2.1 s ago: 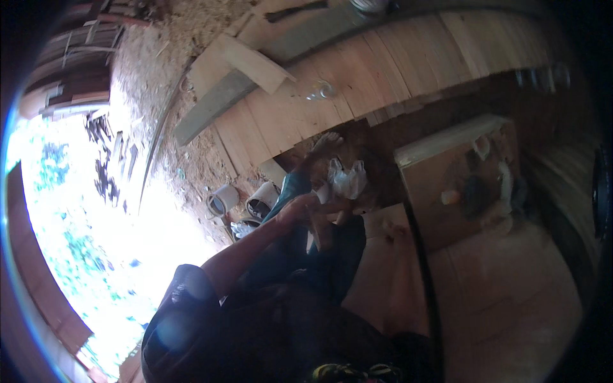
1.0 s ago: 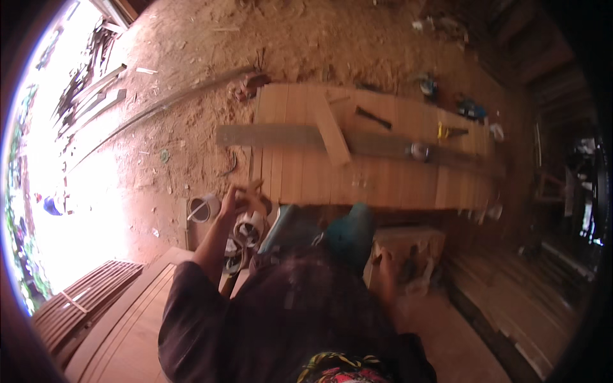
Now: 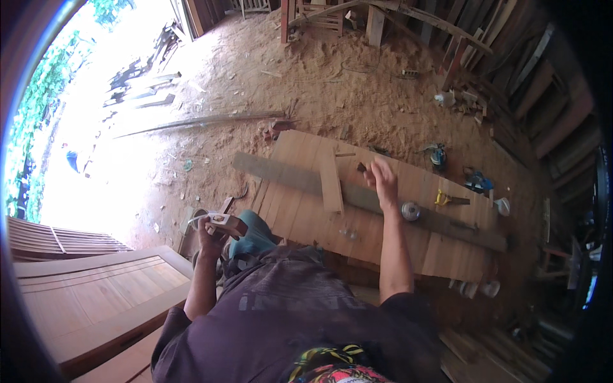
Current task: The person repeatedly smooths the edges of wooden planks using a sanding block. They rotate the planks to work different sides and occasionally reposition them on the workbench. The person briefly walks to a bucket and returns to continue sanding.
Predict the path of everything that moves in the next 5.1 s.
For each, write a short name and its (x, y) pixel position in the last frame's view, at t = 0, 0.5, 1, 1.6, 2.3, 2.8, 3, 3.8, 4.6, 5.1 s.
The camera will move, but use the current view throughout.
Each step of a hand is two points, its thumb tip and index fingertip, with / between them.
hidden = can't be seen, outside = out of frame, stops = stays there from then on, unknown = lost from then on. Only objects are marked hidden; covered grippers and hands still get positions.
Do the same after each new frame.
wooden block tool with crossbar: (226, 224) (238, 196) (248, 197) (183, 185) (185, 191) (169, 166) (203, 137) (226, 73) (268, 24) (297, 10)
left hand: (206, 217)/(218, 216) (223, 187)/(233, 191) (232, 186)/(237, 188) (169, 177)/(178, 182) (173, 183)/(181, 187) (155, 158)/(163, 162) (179, 137)/(190, 140) (220, 69)/(223, 69) (267, 21)/(270, 28) (290, 6)/(292, 10)
right hand: (373, 162)/(373, 157) (322, 294)/(319, 299) (354, 213)/(353, 213) (249, 192)/(254, 195) (244, 169)/(246, 173) (240, 162)/(241, 167) (277, 163)/(279, 166) (231, 61)/(235, 65) (261, 25)/(269, 24) (296, 8)/(302, 12)

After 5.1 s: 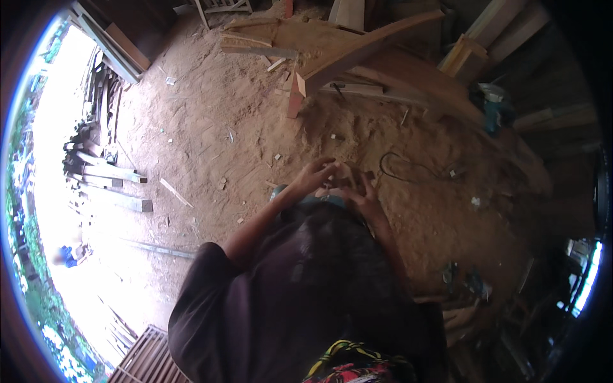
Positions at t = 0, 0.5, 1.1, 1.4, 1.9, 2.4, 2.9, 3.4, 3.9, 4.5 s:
wooden block tool with crossbar: (345, 179) (408, 183) (372, 113) (368, 116) (371, 130) (416, 135) (457, 107) (445, 67) (437, 44) (430, 25)
long wooden plank: (364, 45) (358, 51) (378, 64) (376, 70) (388, 48) (379, 50) (377, 47) (386, 44) (393, 45) (387, 57)
left hand: (328, 162)/(330, 161) (338, 54)/(328, 35) (382, 71)/(376, 48) (377, 80)/(386, 59) (383, 72)/(377, 49) (355, 81)/(351, 58) (378, 50)/(362, 34) (383, 50)/(373, 33) (384, 63)/(368, 52) (379, 72)/(370, 55)
right hand: (346, 188)/(351, 173) (413, 176)/(413, 172) (368, 111)/(384, 113) (355, 113)/(380, 110) (363, 129)/(380, 127) (416, 124)/(423, 134) (460, 101)/(460, 105) (455, 63)/(453, 68) (446, 40)/(443, 46) (435, 22)/(433, 28)

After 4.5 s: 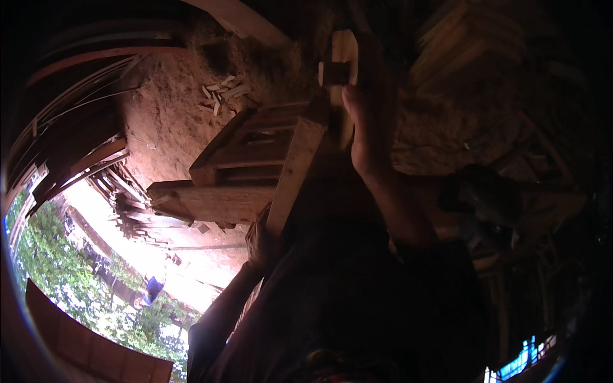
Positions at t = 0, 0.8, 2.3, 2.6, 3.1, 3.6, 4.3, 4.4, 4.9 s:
wooden block tool with crossbar: (343, 84) (351, 66) (353, 119) (355, 118) (333, 113) (332, 124) (325, 123) (325, 124) (336, 108)
long wooden plank: (284, 206) (277, 194) (297, 186) (296, 187) (292, 181) (292, 187) (292, 187) (292, 190) (298, 187)
left hand: (283, 226)/(265, 206) (280, 218)/(261, 198) (293, 205)/(277, 177) (296, 206)/(276, 178) (296, 200)/(275, 169) (296, 204)/(275, 174) (297, 206)/(274, 178) (296, 207)/(273, 179) (294, 209)/(276, 183)
right hand: (351, 86)/(365, 58) (334, 79)/(337, 60) (335, 100)/(333, 105) (358, 83)/(345, 101) (332, 69)/(330, 106) (330, 76)/(328, 106) (321, 67)/(321, 112) (318, 73)/(320, 116) (326, 79)/(328, 98)

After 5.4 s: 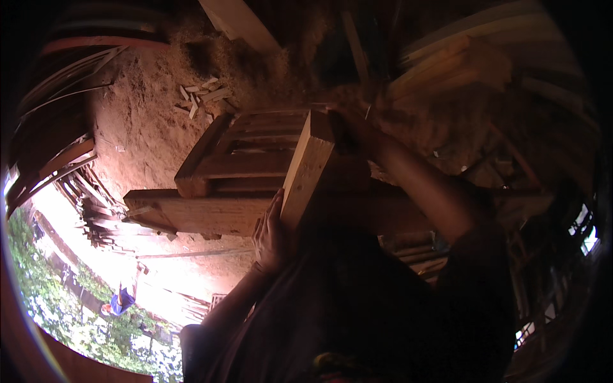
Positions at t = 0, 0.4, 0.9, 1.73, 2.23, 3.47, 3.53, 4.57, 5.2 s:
wooden block tool with crossbar: (343, 129) (376, 133) (393, 160) (371, 214) (311, 144) (292, 135) (299, 108) (290, 153) (294, 172)
long wooden plank: (297, 196) (268, 193) (243, 182) (225, 197) (250, 212) (261, 210) (261, 211) (256, 223) (270, 221)
left hand: (296, 219)/(277, 196) (276, 211)/(247, 188) (267, 223)/(226, 205) (233, 221)/(216, 200) (257, 230)/(233, 213) (265, 235)/(249, 216) (265, 234)/(249, 214) (265, 220)/(244, 195) (270, 238)/(252, 212)
right hand: (335, 95)/(325, 109) (392, 111)/(377, 112) (418, 163)/(405, 146) (393, 229)/(379, 195) (307, 155)/(346, 104) (263, 157)/(315, 116) (266, 114)/(325, 71) (265, 149)/(292, 114) (278, 146)/(285, 158)

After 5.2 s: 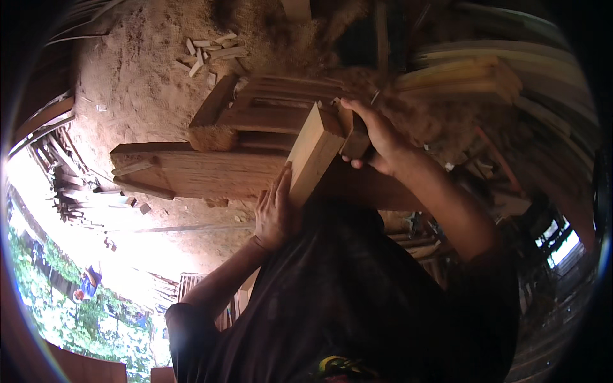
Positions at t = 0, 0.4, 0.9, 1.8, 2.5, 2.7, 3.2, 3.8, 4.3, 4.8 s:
wooden block tool with crossbar: (352, 130) (347, 141) (396, 134) (377, 221) (366, 246) (342, 244) (337, 237) (335, 237) (360, 221) (356, 221)
long wooden plank: (302, 182) (298, 178) (280, 156) (269, 177) (296, 166) (302, 171) (307, 177) (301, 169) (301, 171) (322, 183)
left hand: (296, 201)/(285, 170) (291, 197)/(282, 165) (291, 157)/(272, 124) (267, 235)/(250, 209) (311, 174)/(283, 146) (316, 175)/(283, 147) (323, 180)/(292, 155) (317, 174)/(284, 147) (325, 182)/(298, 157) (293, 176)/(313, 173)
right hand: (348, 100)/(339, 115) (342, 102)/(336, 113) (415, 119)/(396, 102) (381, 230)/(395, 205) (369, 256)/(381, 232) (343, 254)/(360, 227) (324, 245)/(347, 223) (323, 246)/(344, 226) (350, 224)/(362, 212) (344, 219)/(352, 211)

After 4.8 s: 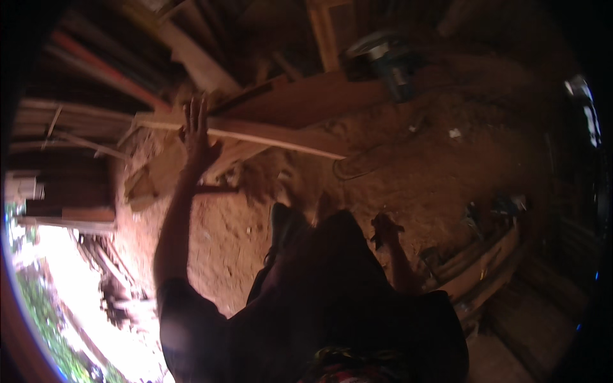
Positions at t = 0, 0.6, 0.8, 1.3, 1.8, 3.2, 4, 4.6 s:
wooden block tool with crossbar: (385, 228) (359, 233) (361, 227) (361, 201) (359, 195) (272, 170) (298, 203) (376, 200)
long wooden plank: (239, 131) (239, 133) (229, 150) (200, 166) (211, 167) (223, 139) (217, 140) (208, 143)
left hand: (218, 138)/(203, 103) (212, 146)/(209, 127) (210, 165)/(203, 147) (209, 159)/(195, 163) (226, 184)/(214, 172) (225, 127)/(207, 131) (221, 129)/(205, 132) (216, 136)/(200, 140)
right hand: (370, 234)/(373, 220) (350, 227)/(357, 222) (350, 224)/(356, 220) (352, 199)/(354, 193) (343, 202)/(351, 186) (261, 188)/(267, 151) (306, 218)/(309, 190) (365, 199)/(379, 186)

